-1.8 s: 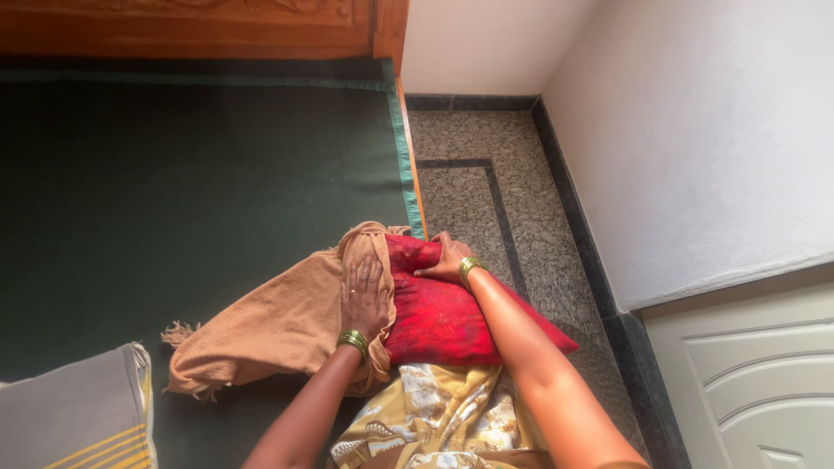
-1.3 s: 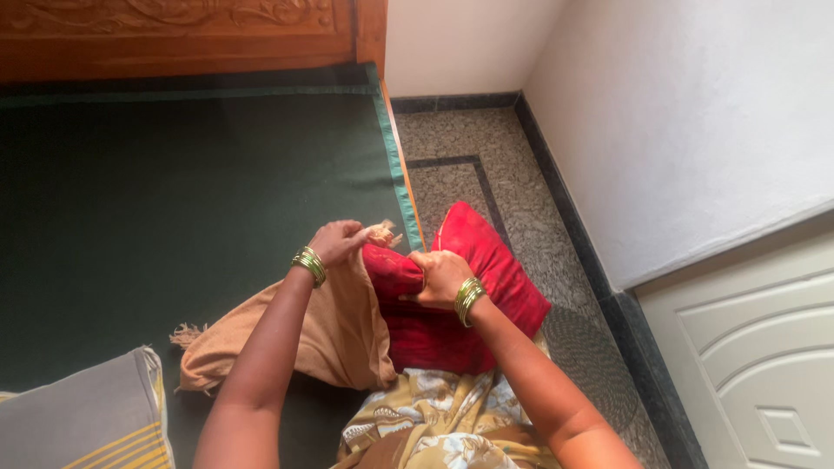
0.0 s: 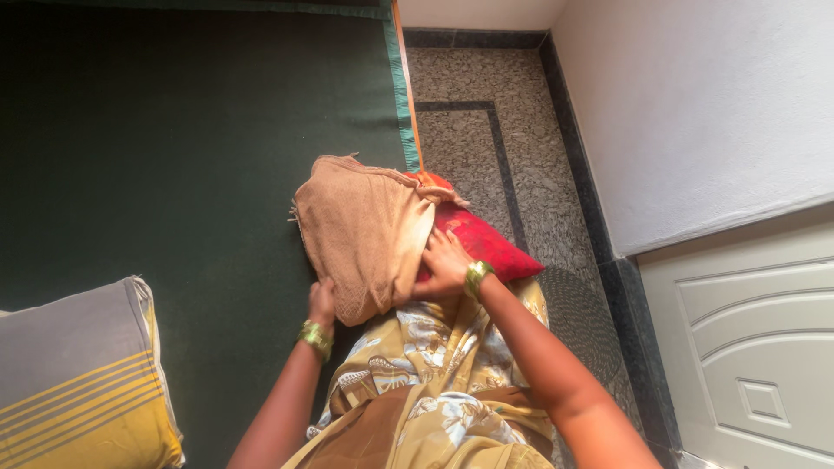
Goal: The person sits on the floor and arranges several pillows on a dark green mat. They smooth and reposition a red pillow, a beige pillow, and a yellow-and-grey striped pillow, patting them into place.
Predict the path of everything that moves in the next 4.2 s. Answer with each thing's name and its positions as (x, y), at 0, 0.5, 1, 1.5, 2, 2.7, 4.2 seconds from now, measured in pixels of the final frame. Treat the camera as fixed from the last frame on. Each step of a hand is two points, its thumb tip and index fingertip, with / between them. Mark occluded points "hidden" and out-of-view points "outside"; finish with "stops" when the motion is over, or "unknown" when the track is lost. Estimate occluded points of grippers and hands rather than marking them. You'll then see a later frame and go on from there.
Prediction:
red pillow: (463, 241) (465, 233) (466, 296) (470, 276) (472, 273) (467, 270) (448, 311)
beige and orange fringed pillowcase: (365, 234) (389, 216) (345, 253) (261, 205) (297, 213) (311, 229) (319, 222)
left hand: (330, 277)/(339, 277) (351, 232)/(371, 228) (280, 244)/(302, 234) (110, 224)/(105, 196) (357, 287)/(353, 273) (439, 406)/(441, 409) (450, 194)/(448, 205)
right hand: (413, 292)/(414, 239) (483, 248)/(464, 218) (383, 333)/(387, 301) (400, 291)/(402, 253) (376, 296)/(379, 254) (365, 295)/(366, 272) (406, 238)/(418, 224)

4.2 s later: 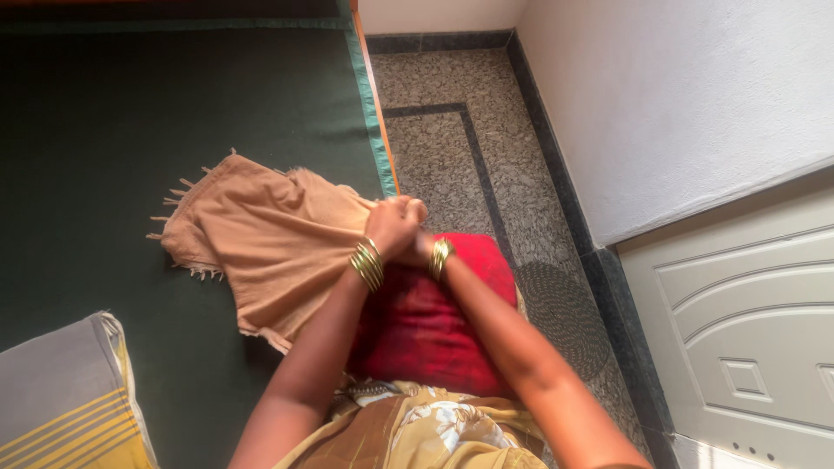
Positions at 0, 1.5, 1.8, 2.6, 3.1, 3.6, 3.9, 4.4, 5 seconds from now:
red pillow: (430, 319) (447, 283) (470, 280) (460, 312) (459, 302) (458, 298) (453, 314) (460, 332) (450, 337)
beige and orange fringed pillowcase: (287, 245) (343, 207) (343, 220) (342, 253) (347, 251) (339, 250) (331, 254) (331, 248) (337, 251)
left hand: (416, 202)/(417, 214) (335, 279)/(351, 301) (414, 316)/(422, 329) (423, 301)/(409, 265) (421, 306)/(396, 266) (419, 297)/(396, 258) (415, 248)/(399, 225) (420, 232)/(420, 230) (472, 231)/(460, 226)
right hand: (379, 251)/(392, 235) (375, 299)/(371, 279) (392, 249)/(393, 241) (431, 234)/(434, 227) (434, 229)/(432, 228) (433, 221)/(431, 217) (424, 235)/(433, 225) (411, 255)/(431, 254) (409, 237)/(422, 229)

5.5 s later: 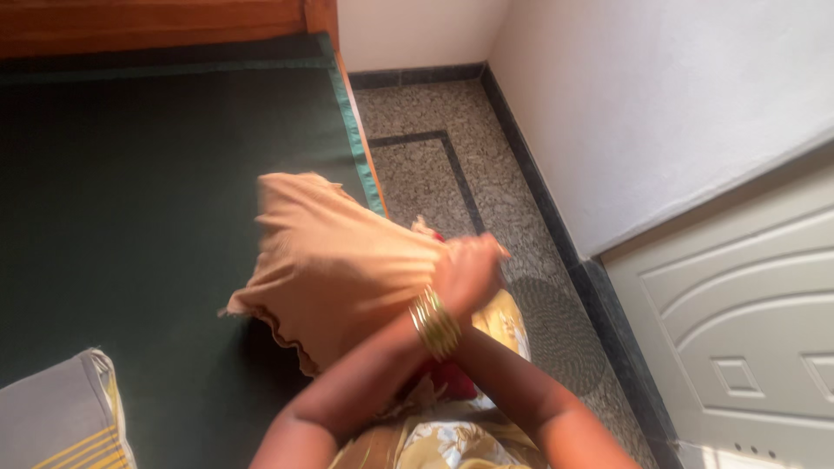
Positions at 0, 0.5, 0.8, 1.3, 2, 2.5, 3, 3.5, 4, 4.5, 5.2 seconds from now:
red pillow: (446, 380) (423, 354) (424, 353) (439, 324) (460, 289) (461, 312) (456, 315) (427, 298) (436, 308) hidden hidden
beige and orange fringed pillowcase: (345, 267) (337, 268) (335, 262) (330, 276) (346, 291) (356, 277) (355, 277) (349, 263) (356, 268) (404, 288) (394, 294)
left hand: (495, 272)/(497, 262) (351, 290)/(347, 273) (320, 318)/(294, 322) (356, 350)/(367, 361) (418, 398)/(391, 409) (417, 393)/(389, 400) (392, 354)/(382, 386) (345, 297)/(347, 295) (357, 337)/(354, 301) (431, 422)/(439, 426) (303, 261)/(307, 265)
right hand: (397, 293)/(401, 277) (413, 273)/(414, 254) (424, 271)/(424, 250) (398, 372)/(394, 315) (399, 323)/(397, 313) (463, 250)/(472, 244) (450, 248)/(441, 253) (467, 217)/(445, 213) (478, 207)/(473, 212) (561, 236)/(555, 235) (426, 377)/(431, 331)

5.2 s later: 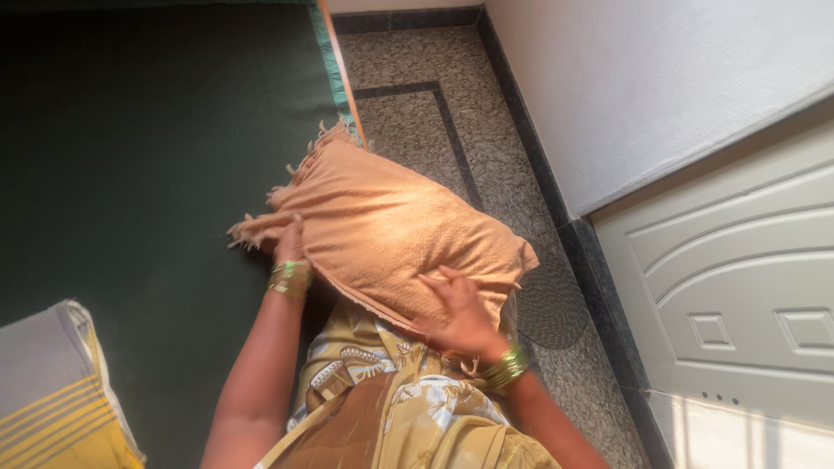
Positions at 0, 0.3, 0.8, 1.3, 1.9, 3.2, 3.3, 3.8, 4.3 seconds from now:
beige and orange fringed pillowcase: (388, 237) (378, 229) (384, 251) (331, 215) (258, 221) (215, 209) (222, 217) (197, 207) (250, 224)
left hand: (295, 211)/(300, 217) (258, 254)/(266, 244) (299, 237)/(309, 235) (216, 239)/(222, 221) (225, 360)/(214, 359) (292, 269)/(252, 239) (330, 271)/(305, 228) (168, 190)/(133, 173) (222, 236)/(172, 218)
right hand: (419, 321)/(425, 277) (445, 313)/(430, 283) (472, 340)/(461, 287) (476, 193)/(459, 169) (414, 221)/(401, 216) (286, 185)/(290, 155) (245, 199)/(229, 149) (163, 112)/(188, 36) (294, 146)/(303, 122)

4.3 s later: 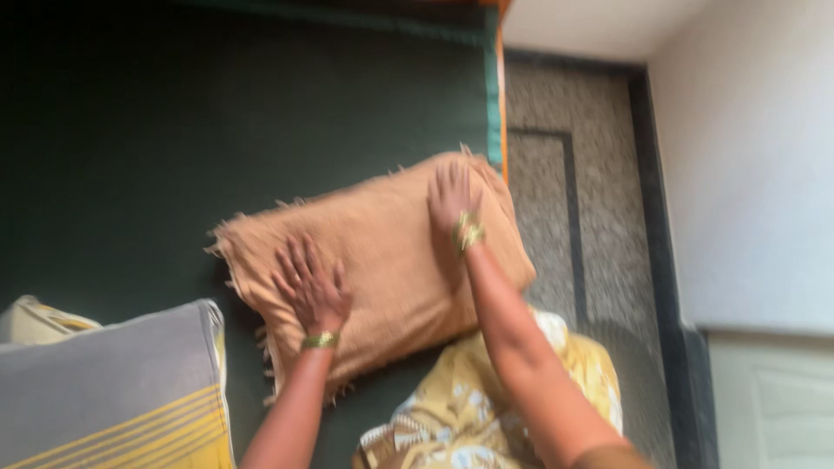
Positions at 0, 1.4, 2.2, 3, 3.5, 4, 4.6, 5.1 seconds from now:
beige and orange fringed pillowcase: (375, 267) (367, 260) (362, 270) (372, 280) (395, 281) (409, 197) (361, 217) (372, 267)
left hand: (341, 264)/(303, 236) (334, 256)/(300, 229) (330, 259)/(295, 233) (269, 252)/(216, 270) (311, 258)/(299, 240) (282, 283)/(277, 259) (311, 275)/(272, 286) (282, 328)/(231, 310)
right hand: (429, 190)/(441, 165) (449, 208)/(480, 177) (360, 261)/(373, 216) (443, 217)/(480, 185) (486, 202)/(483, 191) (596, 174)/(584, 173) (471, 235)/(491, 227) (535, 250)/(545, 233)

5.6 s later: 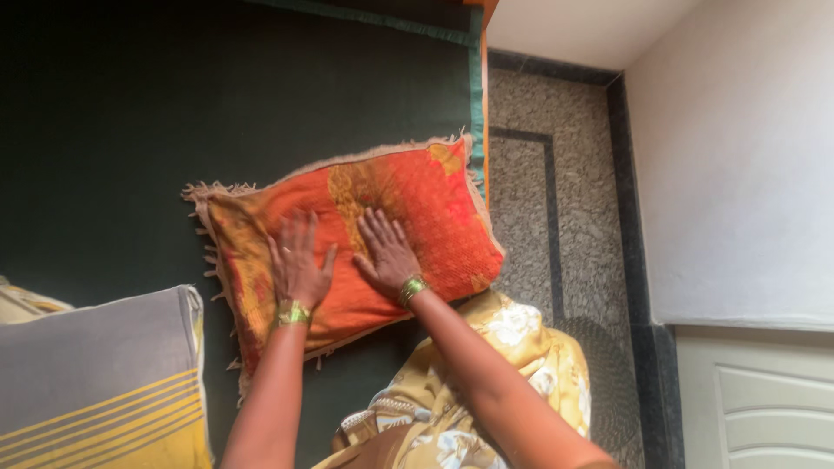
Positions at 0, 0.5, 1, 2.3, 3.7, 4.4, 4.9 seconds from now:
left hand: (338, 243)/(312, 208) (284, 206)/(245, 188) (273, 199)/(246, 190) (271, 198)/(249, 189) (274, 197)/(252, 188) (316, 133)/(266, 110) (302, 185)/(260, 171)
right hand: (355, 242)/(365, 201) (417, 151)/(432, 124) (402, 171)/(426, 146) (351, 235)/(379, 191) (398, 190)/(416, 157) (417, 252)/(432, 221) (418, 255)/(432, 224)

